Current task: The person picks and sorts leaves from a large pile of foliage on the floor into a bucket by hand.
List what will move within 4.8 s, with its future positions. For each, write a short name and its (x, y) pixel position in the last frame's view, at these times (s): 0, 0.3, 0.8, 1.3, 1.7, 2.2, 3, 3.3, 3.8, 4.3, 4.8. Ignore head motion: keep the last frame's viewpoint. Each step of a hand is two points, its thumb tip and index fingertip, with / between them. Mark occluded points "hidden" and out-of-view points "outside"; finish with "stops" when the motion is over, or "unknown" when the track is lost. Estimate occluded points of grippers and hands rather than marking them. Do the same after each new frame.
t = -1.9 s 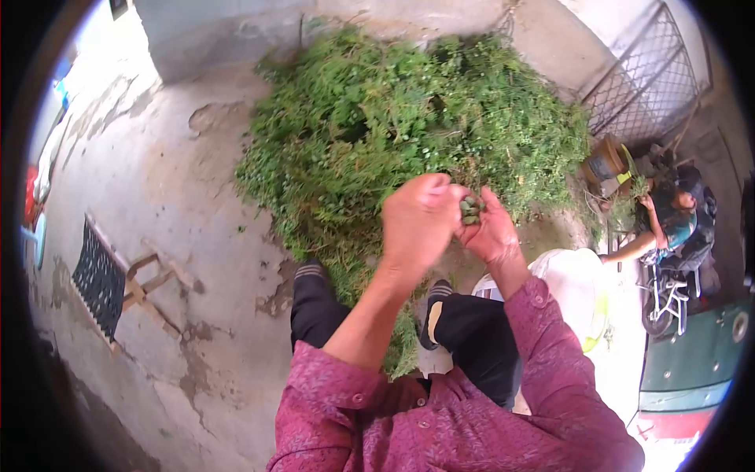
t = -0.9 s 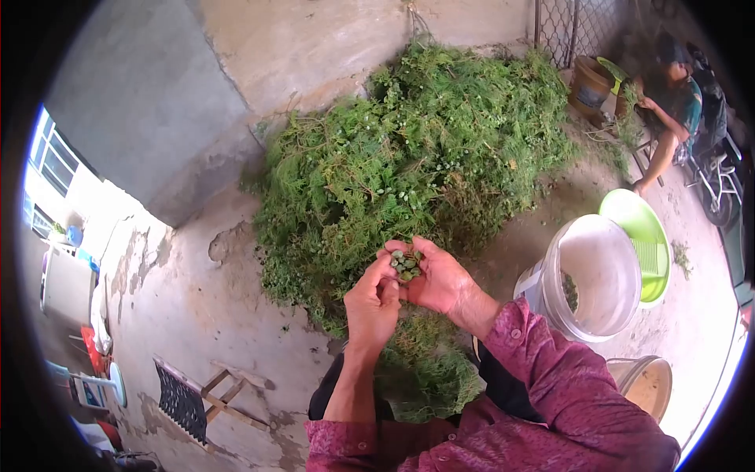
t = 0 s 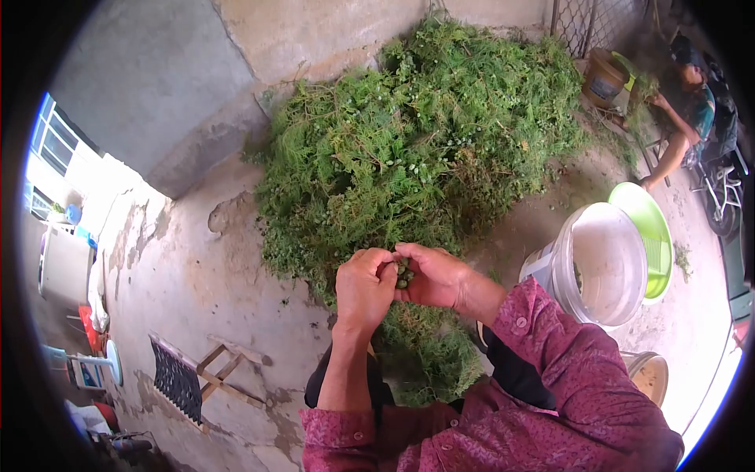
handful of green cypress cones: (402, 274) (402, 277) (407, 282) (419, 271) (576, 222) hidden hidden hidden hidden hidden hidden
left hand: (392, 266)/(392, 258) (392, 268)/(390, 263) (397, 279)/(395, 273) (394, 265)/(394, 265) (406, 284)/(408, 268) (415, 320)/(416, 312) (430, 339)/(433, 318) (439, 333)/(444, 313) (455, 326)/(460, 309) stops
right hand: (398, 249)/(387, 252) (398, 252)/(386, 257) (396, 256)/(388, 261) (403, 250)/(396, 257) (576, 198)/(571, 193) (480, 246)/(481, 232) (459, 257)/(460, 256) (478, 263)/(477, 261) (460, 259)/(467, 253) (450, 308)/(441, 303) (464, 267)/(466, 265)

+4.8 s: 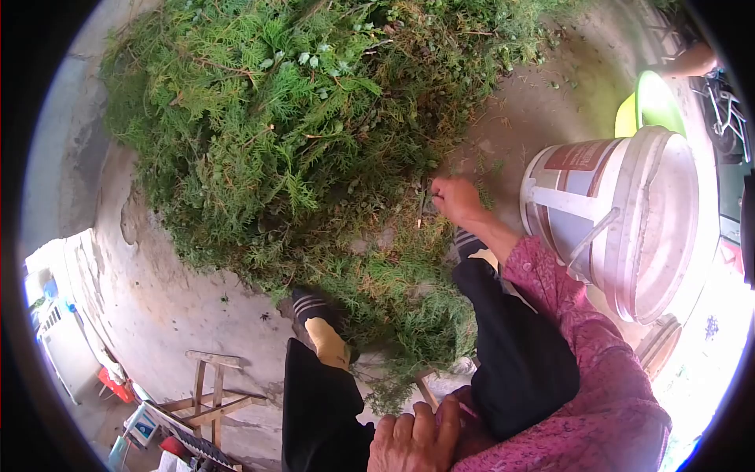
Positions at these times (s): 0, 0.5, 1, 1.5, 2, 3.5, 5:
left hand: (445, 435)/(449, 402) (439, 434)/(447, 399) (441, 433)/(450, 398) (447, 426)/(449, 394) (447, 424)/(458, 391) (448, 419)/(457, 387) (446, 417)/(458, 381)
right hand: (438, 198)/(440, 194) (451, 203)/(449, 198) (419, 195)/(423, 192) (431, 199)/(429, 198) (430, 168)/(436, 156) (430, 176)/(434, 168) (425, 183)/(424, 175)

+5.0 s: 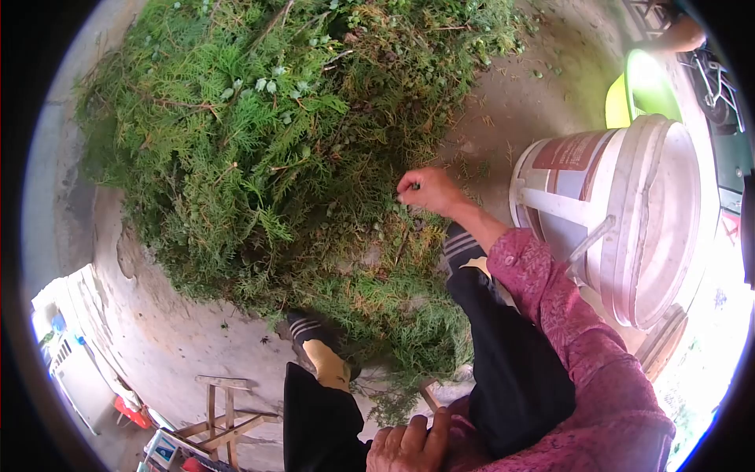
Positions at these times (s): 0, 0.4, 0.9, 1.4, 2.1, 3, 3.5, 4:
handful of green cypress cones: (414, 186) (416, 205) (409, 210) hidden hidden (371, 385) (379, 291) hidden
left hand: (434, 444)/(443, 412) (432, 443)/(440, 411) (431, 443)/(440, 411) (435, 443)/(441, 413) (432, 443)/(441, 411) (390, 410)/(333, 370) (427, 429)/(418, 413) (422, 428)/(409, 398)
right hand: (404, 198)/(403, 189) (410, 218)/(409, 212) (407, 215)/(407, 205) (393, 205)/(403, 201) (403, 213)/(407, 205) (376, 414)/(370, 408) (382, 300)/(377, 304) (393, 248)/(398, 239)

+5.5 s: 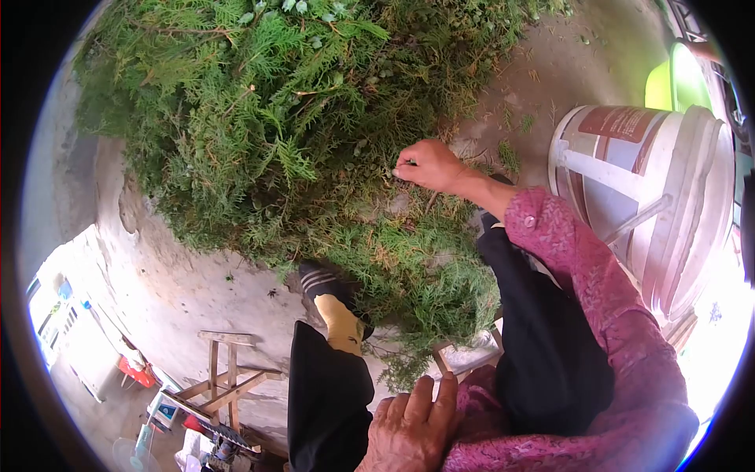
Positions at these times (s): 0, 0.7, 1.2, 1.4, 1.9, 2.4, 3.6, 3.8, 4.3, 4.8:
handful of green cypress cones: (410, 163) (440, 185) (421, 179) (414, 176) (397, 171) (425, 383) outside outside outside outside
left hand: (453, 409)/(447, 377) (451, 407)/(443, 376) (449, 409)/(441, 375) (444, 408)/(440, 376) (432, 433)/(427, 406) outside outside outside unknown
right hand: (397, 173)/(405, 171) (420, 180)/(417, 184) (394, 176)/(401, 179) (395, 181)/(402, 183) (393, 175)/(397, 168) (346, 392)/(329, 337) unknown

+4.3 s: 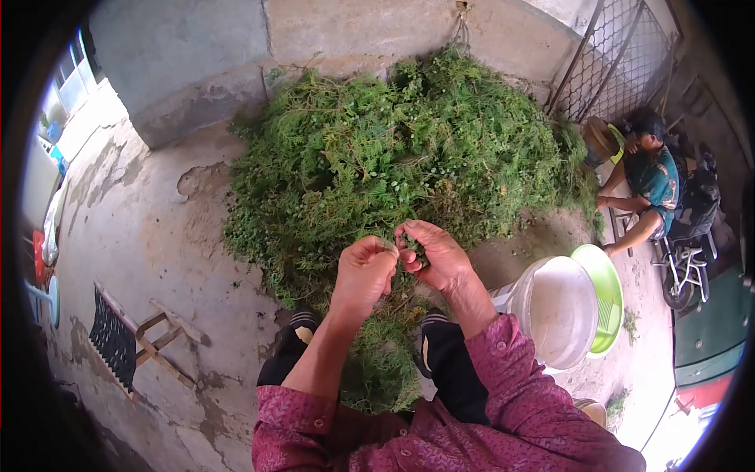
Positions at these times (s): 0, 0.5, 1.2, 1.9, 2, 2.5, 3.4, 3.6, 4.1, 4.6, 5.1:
handful of green cypress cones: (415, 250) (409, 257) (461, 248) hidden hidden hidden hidden hidden hidden hidden hidden
small cypress sprig: hidden hidden hidden hidden hidden hidden (400, 287) (405, 278) (392, 254) (365, 257) (393, 247)
left hand: (398, 250)/(396, 256) (400, 255)/(399, 259) (388, 316)/(384, 313) (366, 315)/(359, 307) (362, 312)/(355, 305) (399, 345)/(399, 341) (408, 335)/(409, 324) (399, 325)/(402, 313) (389, 258)/(381, 249) (362, 248)/(362, 256) (393, 249)/(389, 264)
right hand: (409, 221)/(402, 232) (398, 230)/(393, 237) (460, 222)/(457, 225) (540, 282)/(541, 280) (503, 271)/(508, 263) (413, 280)/(414, 271) (411, 289)/(410, 284) (409, 286)/(411, 283) (404, 268)/(406, 253) (377, 260)/(370, 240) (403, 258)/(401, 247)

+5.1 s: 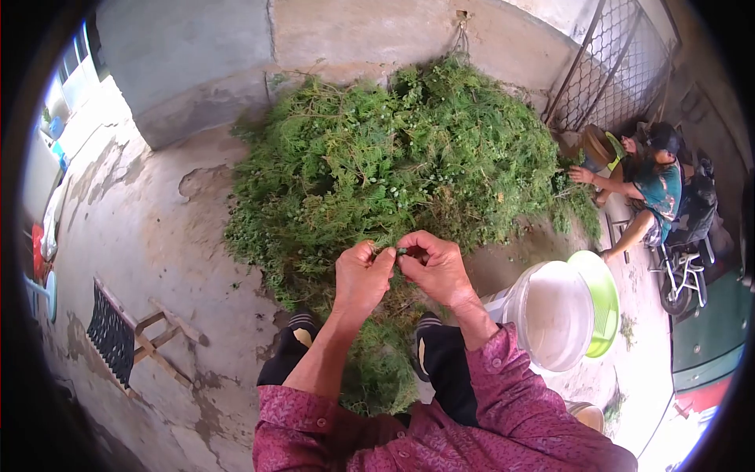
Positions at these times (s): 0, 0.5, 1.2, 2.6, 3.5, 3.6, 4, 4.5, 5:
leafy cypress sprig: hidden hidden hidden hidden (390, 293) (396, 295) (419, 247) (395, 255) (358, 245)
left hand: (392, 250)/(388, 264) (388, 244)/(386, 255) (378, 245)/(378, 255) (411, 361)/(410, 357) (411, 355)/(410, 344) (412, 350)/(411, 342) (422, 282)/(414, 247) (383, 248)/(382, 253) (357, 246)/(367, 249)
right hand: (402, 258)/(400, 248) (445, 223)/(445, 215) (458, 213)/(455, 218) (429, 281)/(431, 276) (404, 313)/(406, 311) (405, 316)/(408, 315) (429, 272)/(433, 267) (403, 274)/(407, 266) (360, 282)/(363, 274)

